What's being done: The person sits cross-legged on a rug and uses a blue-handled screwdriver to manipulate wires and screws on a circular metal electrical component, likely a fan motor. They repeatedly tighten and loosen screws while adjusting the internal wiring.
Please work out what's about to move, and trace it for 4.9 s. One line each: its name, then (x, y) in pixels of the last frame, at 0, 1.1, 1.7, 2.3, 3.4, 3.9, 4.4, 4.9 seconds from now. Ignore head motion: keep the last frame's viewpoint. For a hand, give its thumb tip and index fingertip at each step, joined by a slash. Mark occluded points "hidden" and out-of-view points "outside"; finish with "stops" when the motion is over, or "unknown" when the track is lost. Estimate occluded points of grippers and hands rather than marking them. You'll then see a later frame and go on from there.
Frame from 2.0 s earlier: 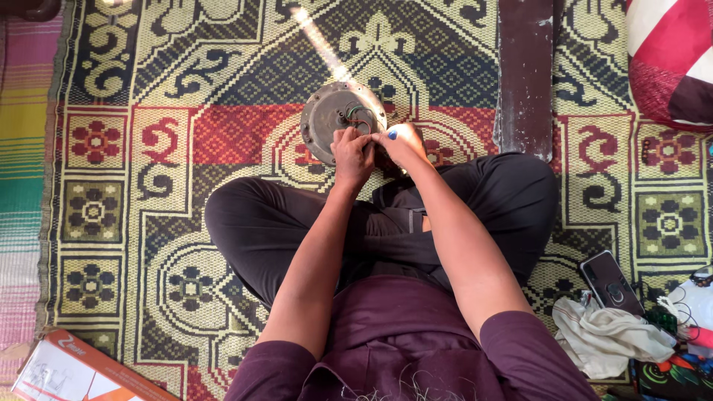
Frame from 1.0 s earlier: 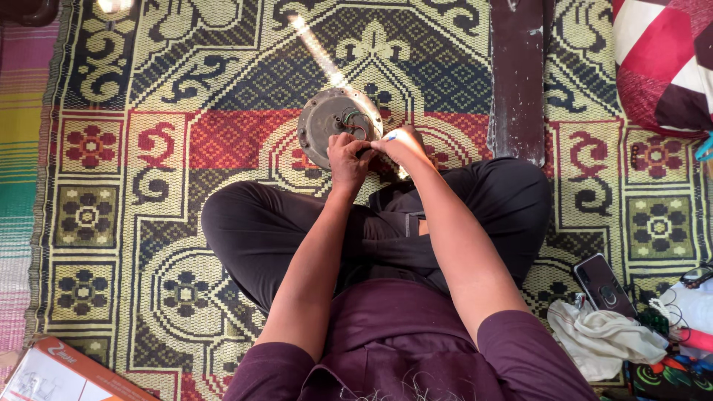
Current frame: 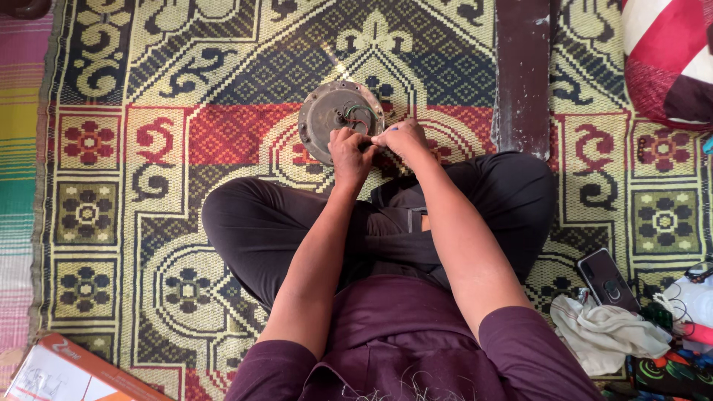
blue-handled screwdriver: (392, 129) (393, 129) (388, 136) (405, 121) hidden hidden (411, 167) (411, 167)
small metal screw: hidden hidden hidden hidden (360, 166) (372, 172) (403, 138) (394, 142)
left hand: (376, 148)/(370, 141) (376, 147)/(370, 141) (372, 145)/(374, 139) (355, 133)/(348, 130) (372, 174)/(371, 176) (374, 171)/(379, 174) (334, 141)/(318, 147) (347, 141)/(327, 146)
right hand: (375, 140)/(384, 141) (374, 140)/(378, 141) (372, 146)/(377, 141) (388, 117)/(394, 119) (374, 180)/(362, 166) (381, 168)/(378, 168) (403, 141)/(402, 131) (400, 143)/(398, 135)

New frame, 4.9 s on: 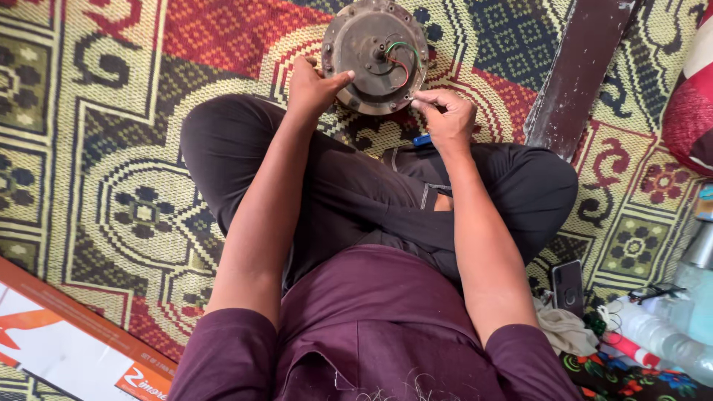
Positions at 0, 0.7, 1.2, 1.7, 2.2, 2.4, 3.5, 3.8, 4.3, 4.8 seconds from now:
left hand: (351, 73)/(320, 67) (358, 72)/(330, 65) (357, 75)/(331, 66) (358, 76)/(330, 66) (359, 75)/(332, 65) (358, 76)/(330, 67) (359, 73)/(332, 62) stops

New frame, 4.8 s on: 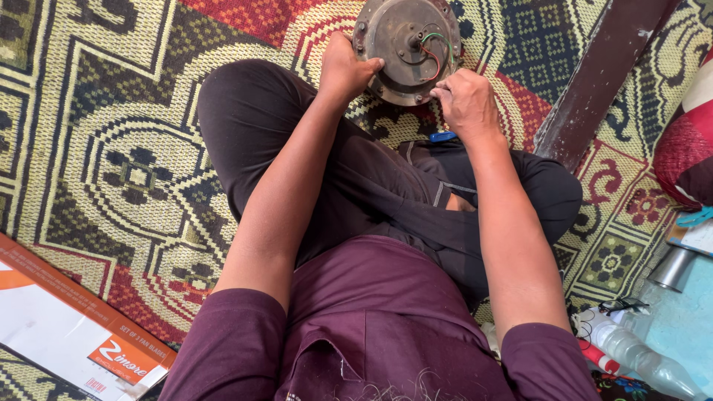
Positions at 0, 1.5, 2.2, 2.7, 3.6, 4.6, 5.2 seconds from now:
blue-handled screwdriver: (442, 136) (442, 136) (442, 136) (442, 136) (445, 136) (483, 81) (484, 69)
right hand: (434, 89)/(441, 86) (427, 91)/(447, 88) (420, 87)/(446, 98) (444, 82)/(456, 78) (447, 144)/(449, 125) (462, 78)/(496, 74) (456, 69)/(500, 43)

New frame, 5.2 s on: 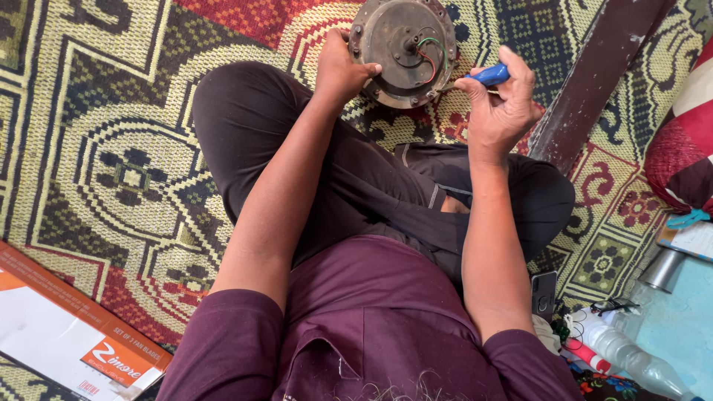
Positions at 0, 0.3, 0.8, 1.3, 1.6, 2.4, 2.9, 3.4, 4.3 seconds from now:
round metal fan motor with wires: (402, 50) (403, 50) (403, 50) (402, 47) (418, 43) stops
left hand: (378, 65)/(349, 40) (379, 64)/(349, 37) (378, 65)/(349, 38) (376, 61)/(347, 34) (409, 39)/(398, 20) (468, 66)/(470, 62) (480, 72)/(471, 66) (476, 68)/(489, 50) (470, 62)/(482, 55)
right hand: (458, 74)/(503, 48) (459, 75)/(500, 46) (452, 79)/(493, 50) (452, 77)/(491, 49) (449, 75)/(468, 63) (452, 71)/(457, 63) (457, 64)/(472, 65) (452, 63)/(463, 72) (456, 75)/(462, 64)

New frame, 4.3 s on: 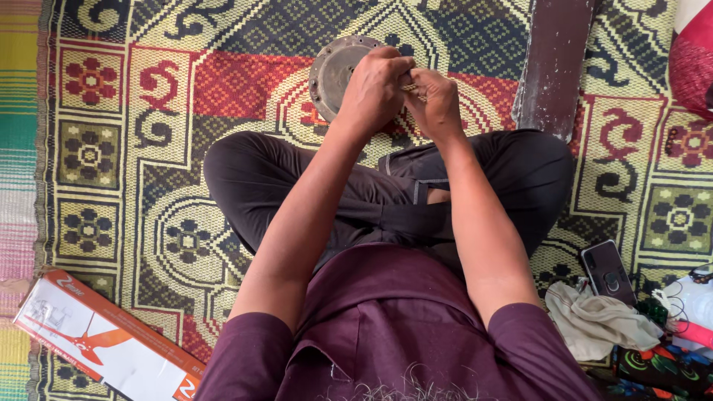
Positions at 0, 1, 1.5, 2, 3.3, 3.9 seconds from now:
blue-handled screwdriver: (405, 81) (401, 76) (398, 75) (398, 74) (391, 72) (397, 72)
left hand: (402, 75)/(409, 65) (405, 83)/(407, 57) (410, 84)/(396, 61) (390, 80)/(401, 70) (407, 84)/(390, 69) (396, 77)/(399, 55)
right hand: (401, 89)/(400, 79) (400, 88)/(404, 83) (400, 71)/(413, 89) (397, 86)/(396, 81) (394, 70)/(405, 83) (399, 68)/(404, 83)

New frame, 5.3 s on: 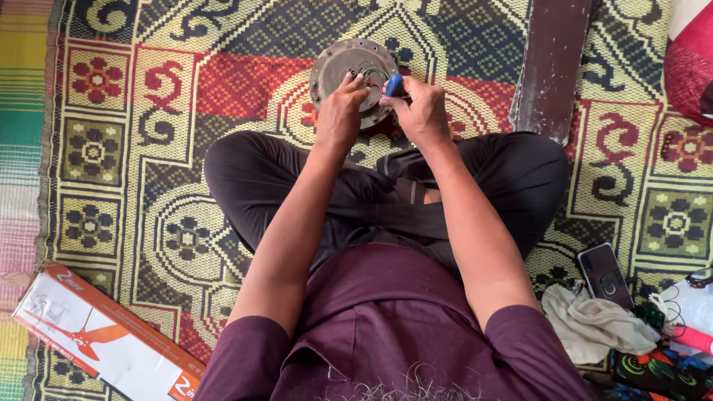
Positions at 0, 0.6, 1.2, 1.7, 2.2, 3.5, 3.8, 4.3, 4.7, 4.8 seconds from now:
blue-handled screwdriver: (393, 87) (385, 87) (386, 87) (389, 90) (387, 87) (405, 132) (401, 133) (397, 136) (429, 101) (430, 93)
left hand: (349, 103)/(367, 90) (369, 92)/(375, 75) (375, 85)/(379, 71) (394, 82)/(371, 88) (389, 90)/(380, 95) (348, 110)/(349, 98) (351, 108)/(354, 101) (383, 128)/(350, 105) (388, 131)/(344, 97) (385, 132)/(350, 95)
right hand: (379, 99)/(388, 90) (380, 97)/(383, 85) (376, 97)/(386, 93) (379, 102)/(388, 100) (378, 98)/(385, 97) (409, 137)/(401, 125) (414, 136)/(402, 129) (412, 134)/(408, 131) (429, 102)/(427, 95) (426, 93)/(426, 83)

